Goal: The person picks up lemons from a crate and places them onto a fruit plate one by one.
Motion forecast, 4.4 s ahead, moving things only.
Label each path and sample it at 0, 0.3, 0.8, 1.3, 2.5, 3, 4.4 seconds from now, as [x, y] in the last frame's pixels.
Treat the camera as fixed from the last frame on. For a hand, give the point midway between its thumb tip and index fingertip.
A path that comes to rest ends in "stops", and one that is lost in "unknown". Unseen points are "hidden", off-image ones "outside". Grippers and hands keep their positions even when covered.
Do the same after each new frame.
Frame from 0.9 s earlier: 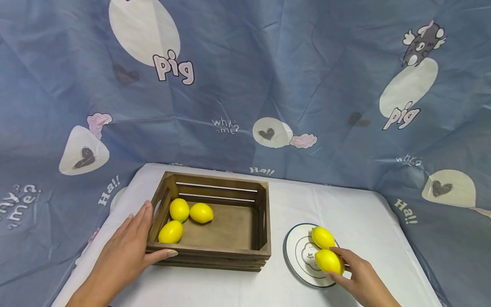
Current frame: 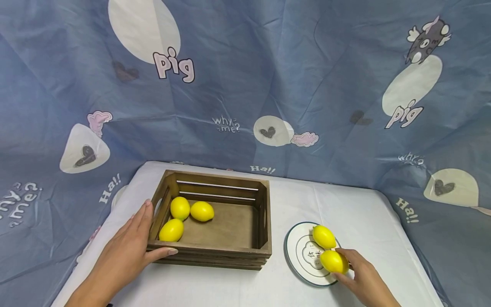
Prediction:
right hand: [328, 265] [329, 263] [328, 262] [329, 261] [330, 254] [323, 250] [274, 228]

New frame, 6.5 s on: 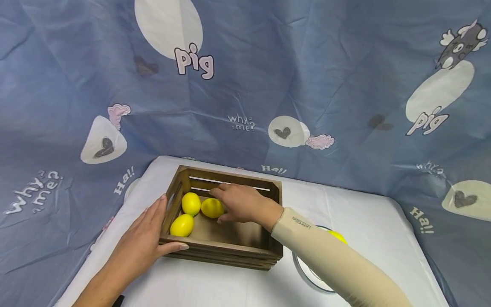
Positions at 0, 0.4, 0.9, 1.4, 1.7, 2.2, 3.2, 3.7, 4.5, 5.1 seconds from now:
yellow lemon: [213, 208] [213, 208] [213, 208] [208, 209] [209, 210] [210, 214] [210, 217] [207, 217] [213, 221] [248, 214]
right hand: [208, 208] [204, 209] [204, 211] [203, 213] [202, 214] [204, 215] [204, 218] [203, 219] [207, 223] [237, 215]

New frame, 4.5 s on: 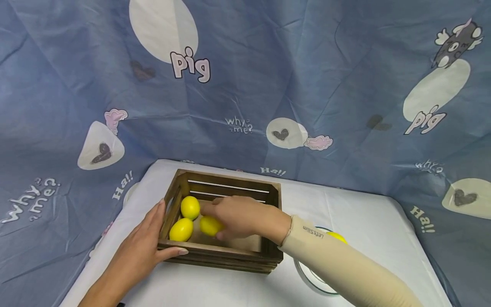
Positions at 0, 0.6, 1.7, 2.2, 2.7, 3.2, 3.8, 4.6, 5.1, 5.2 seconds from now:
yellow lemon: [212, 224] [246, 217] [301, 219] [317, 232] [315, 239] stops
right hand: [205, 227] [235, 218] [291, 220] [307, 232] [306, 239] [305, 240] [306, 242] [304, 241] [305, 235] [304, 232]

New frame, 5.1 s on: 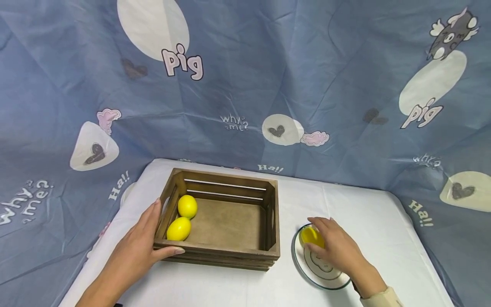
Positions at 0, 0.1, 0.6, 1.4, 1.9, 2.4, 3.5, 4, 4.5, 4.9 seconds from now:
right hand: [302, 232] [301, 229] [284, 215] [228, 214] [204, 211] [180, 222] [173, 230] [179, 234] [181, 239] [181, 239]

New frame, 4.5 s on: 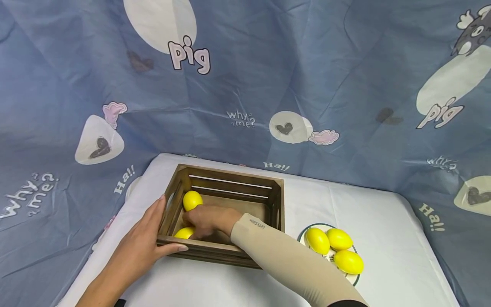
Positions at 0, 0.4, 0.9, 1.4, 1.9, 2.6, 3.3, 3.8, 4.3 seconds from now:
yellow lemon: [185, 234] [185, 234] [185, 234] [185, 233] [182, 229] [180, 225] [180, 217] [196, 222] [217, 217]
right hand: [185, 235] [185, 236] [188, 236] [189, 236] [180, 230] [176, 224] [178, 219] [197, 223] [212, 218]

